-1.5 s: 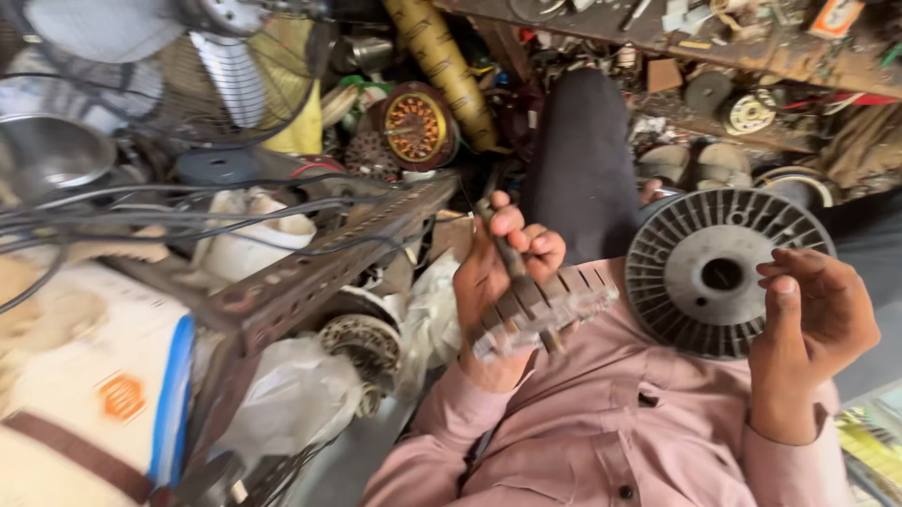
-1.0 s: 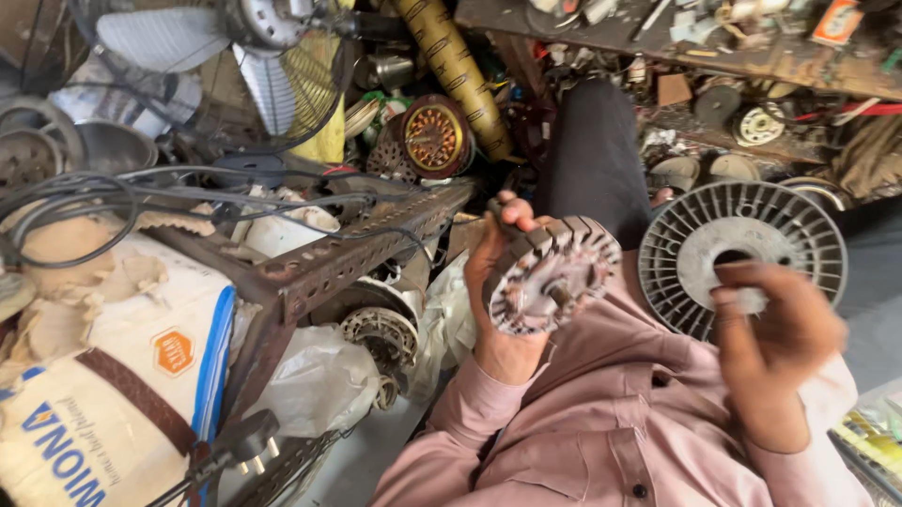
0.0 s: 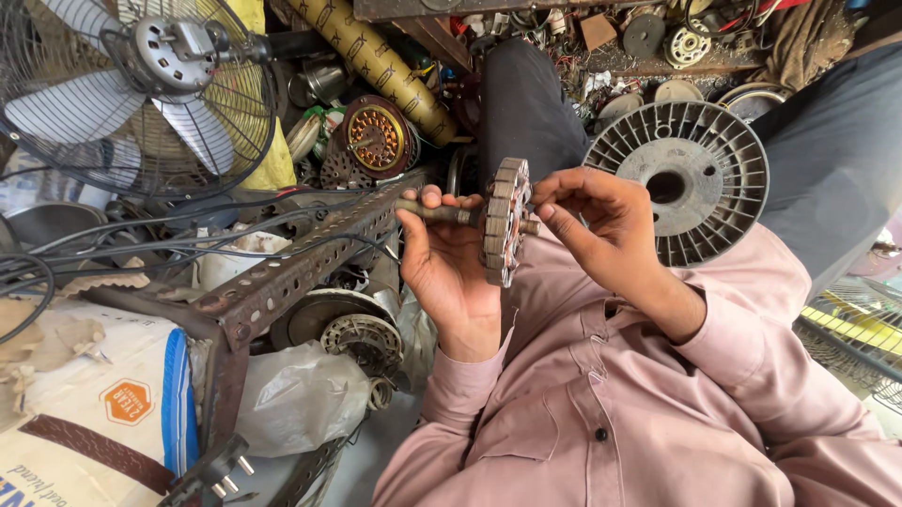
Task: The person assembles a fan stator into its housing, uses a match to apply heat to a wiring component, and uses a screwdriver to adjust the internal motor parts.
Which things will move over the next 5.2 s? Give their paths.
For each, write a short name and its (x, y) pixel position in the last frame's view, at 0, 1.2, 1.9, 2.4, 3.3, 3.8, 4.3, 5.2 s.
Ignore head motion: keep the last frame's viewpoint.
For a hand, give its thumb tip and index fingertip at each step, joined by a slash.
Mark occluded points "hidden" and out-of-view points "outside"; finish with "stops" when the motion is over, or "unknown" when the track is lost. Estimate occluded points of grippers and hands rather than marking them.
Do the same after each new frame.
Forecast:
fan stator with shaft: (503, 221) (507, 267) (500, 267) (509, 240) (559, 245) (595, 232) (632, 217) (683, 213)
left hand: (396, 214)/(410, 199) (417, 197)/(435, 186) (451, 193)/(467, 183) (501, 218)/(519, 209) (470, 195)/(491, 182) (522, 161)/(548, 147) (542, 147)/(566, 133) (607, 164)/(623, 148)
right hand: (545, 210)/(541, 192) (558, 271)/(542, 217) (552, 288)/(543, 233) (557, 265)/(545, 200) (599, 241)/(596, 186) (655, 226)/(679, 188) (683, 216)/(700, 193) (723, 239)/(739, 233)

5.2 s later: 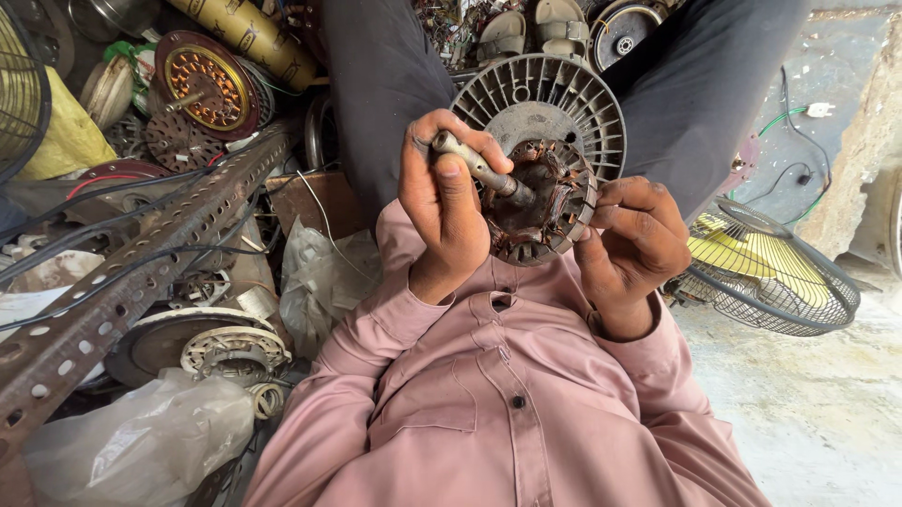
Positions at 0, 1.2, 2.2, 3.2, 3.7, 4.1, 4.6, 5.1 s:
fan stator with shaft: (536, 200) (486, 185) (327, 125) (352, 140) (496, 124) (488, 121) (496, 128) (551, 157)
blue-handled screwdriver: hidden hidden hidden hidden hidden hidden outside (734, 119)
left hand: (445, 158)/(467, 129) (434, 120)/(452, 120) (286, 105)/(303, 89) (301, 89)/(317, 81) (438, 24)/(466, 24) (434, 30)/(459, 31) (439, 40)/(467, 40) (516, 40)/(546, 42)
right hand: (578, 220)/(593, 212) (601, 128)/(613, 113) (557, 149)/(569, 129) outside outside outside outside (692, 88)/(712, 66)

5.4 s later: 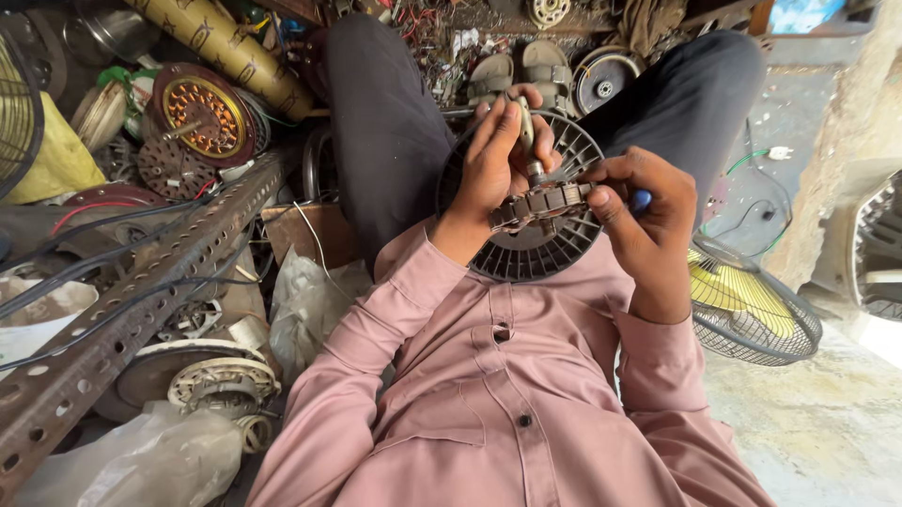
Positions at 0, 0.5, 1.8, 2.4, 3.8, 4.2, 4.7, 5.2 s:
fan stator with shaft: (543, 204) (526, 219) (526, 201) (547, 193) (518, 189) (518, 186) (521, 183) (530, 184)
blue-handled screwdriver: (640, 201) (615, 223) (682, 242) (661, 257) (581, 270) (569, 255) (589, 270) (602, 257)
left hand: (506, 102)/(533, 101) (506, 127)/(523, 94) (516, 209)/(508, 171) (551, 188)/(560, 148) (499, 198)/(470, 142) (495, 196)/(465, 141) (497, 194)/(485, 152) (514, 183)/(502, 127)
right hand: (588, 185)/(593, 180) (565, 211)/(581, 205) (706, 198)/(680, 214) (750, 239)/(673, 230) (582, 275)/(590, 267) (578, 276)/(571, 249) (612, 305)/(586, 263) (622, 287)/(594, 248)

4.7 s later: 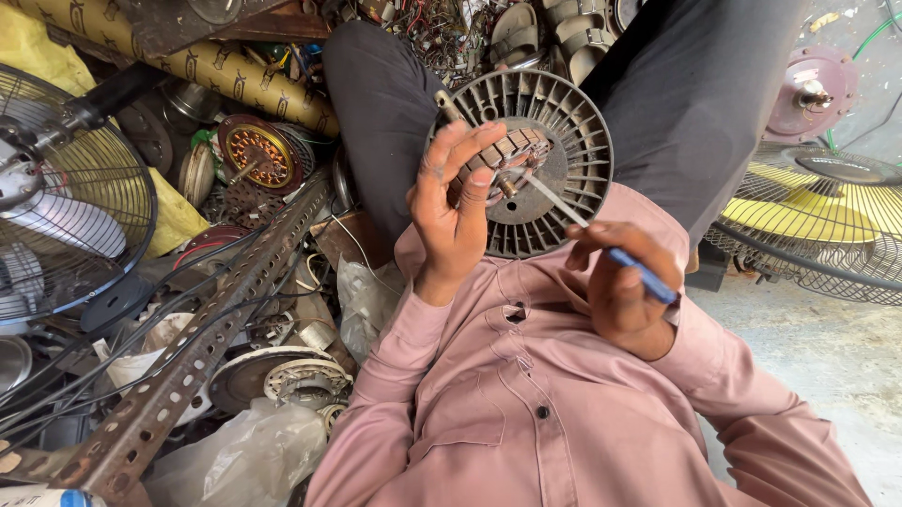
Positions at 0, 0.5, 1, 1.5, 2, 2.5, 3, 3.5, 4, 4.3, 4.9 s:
fan stator with shaft: (505, 155) (505, 157) (501, 156) (506, 176) (504, 171) (506, 170) (506, 170) (502, 166) (506, 167) (504, 160) (494, 168)
blue-handled screwdriver: (599, 237) (610, 221) (593, 222) (622, 243) (630, 212) (630, 175) (638, 156) (626, 138) (644, 138) (641, 124) (723, 121)
left hand: (481, 173)/(457, 132) (485, 161)/(456, 104) (486, 158)/(454, 118) (488, 197)/(460, 184) (479, 188)/(452, 169) (476, 188)/(448, 168) (478, 188)/(452, 168) (484, 186)/(463, 174) (497, 186)/(477, 179) (493, 182)/(475, 175) (468, 195)/(457, 190)
right hand: (628, 274)/(597, 229) (634, 253)/(604, 210) (606, 248)/(583, 210) (642, 274)/(619, 235) (665, 233)/(627, 209) (688, 165)/(636, 178) (706, 144)/(655, 158) (532, 173)/(578, 183) (551, 166)/(590, 184) (545, 158)/(581, 177) (596, 159)/(653, 155)

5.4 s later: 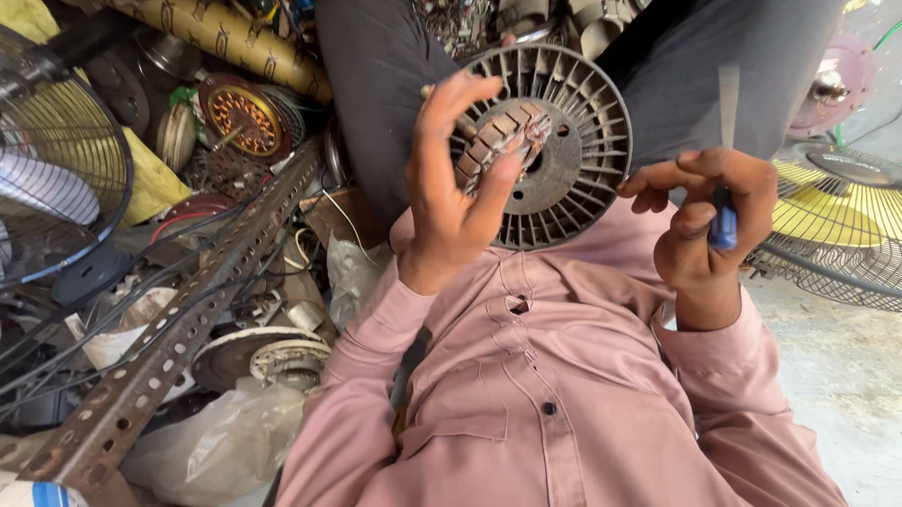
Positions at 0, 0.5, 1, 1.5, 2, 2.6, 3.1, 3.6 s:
fan stator with shaft: (502, 144) (522, 158) (519, 161) (523, 158) (530, 156) (533, 151) (520, 161) (520, 161)
blue-handled screwdriver: (726, 166) (707, 214) (650, 236) (627, 240) (614, 240) (612, 222) (640, 226) (696, 184)
left hand: (500, 156)/(462, 95) (511, 193)/(495, 145) (510, 190)/(489, 182) (512, 185)/(500, 187) (524, 179)/(508, 178) (525, 169)/(517, 166) (448, 192)/(431, 192) (366, 161)/(340, 136)
right hand: (701, 217)/(696, 164) (732, 255)/(717, 204) (645, 244)/(658, 233) (624, 251)/(635, 234) (613, 250)/(624, 235) (633, 233)/(624, 222) (679, 256)/(661, 227) (754, 267)/(708, 196)

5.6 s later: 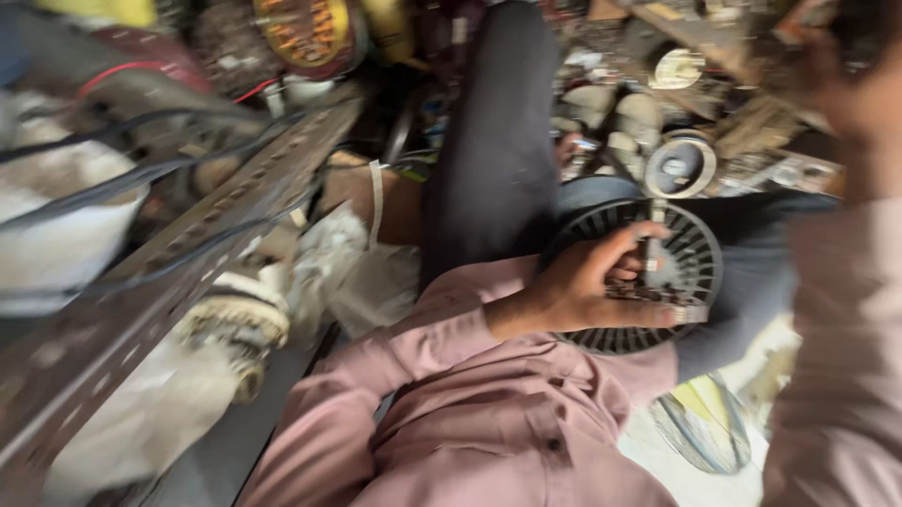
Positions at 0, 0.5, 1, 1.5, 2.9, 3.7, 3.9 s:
left hand: (663, 324)/(666, 236) (656, 326)/(657, 241) (644, 246)/(641, 167) (875, 65)/outside unknown

